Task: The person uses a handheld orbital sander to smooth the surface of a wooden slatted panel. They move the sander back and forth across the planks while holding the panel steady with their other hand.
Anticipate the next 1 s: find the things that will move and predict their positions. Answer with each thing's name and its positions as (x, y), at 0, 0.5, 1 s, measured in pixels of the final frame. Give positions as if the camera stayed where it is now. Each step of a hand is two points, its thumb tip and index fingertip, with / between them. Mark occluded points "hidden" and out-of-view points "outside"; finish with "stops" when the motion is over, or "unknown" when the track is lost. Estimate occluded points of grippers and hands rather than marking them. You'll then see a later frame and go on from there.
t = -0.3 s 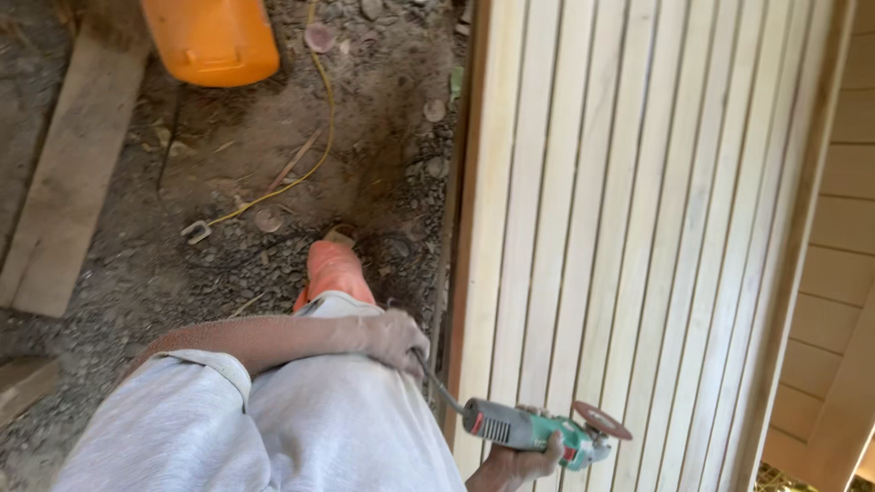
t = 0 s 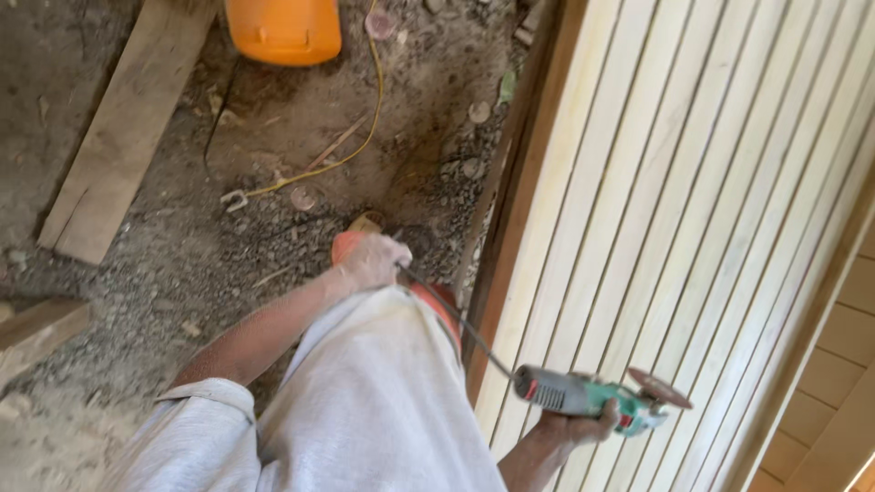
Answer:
green and grey disc sander: (599, 400) (516, 315) (427, 258)
black power cord: (451, 314) (367, 250) (301, 203)
left hand: (397, 267)/(402, 265) (299, 191)/(302, 191) (230, 153)/(231, 154)
right hand: (613, 398)/(616, 382) (527, 307)/(534, 294) (437, 256)/(448, 248)

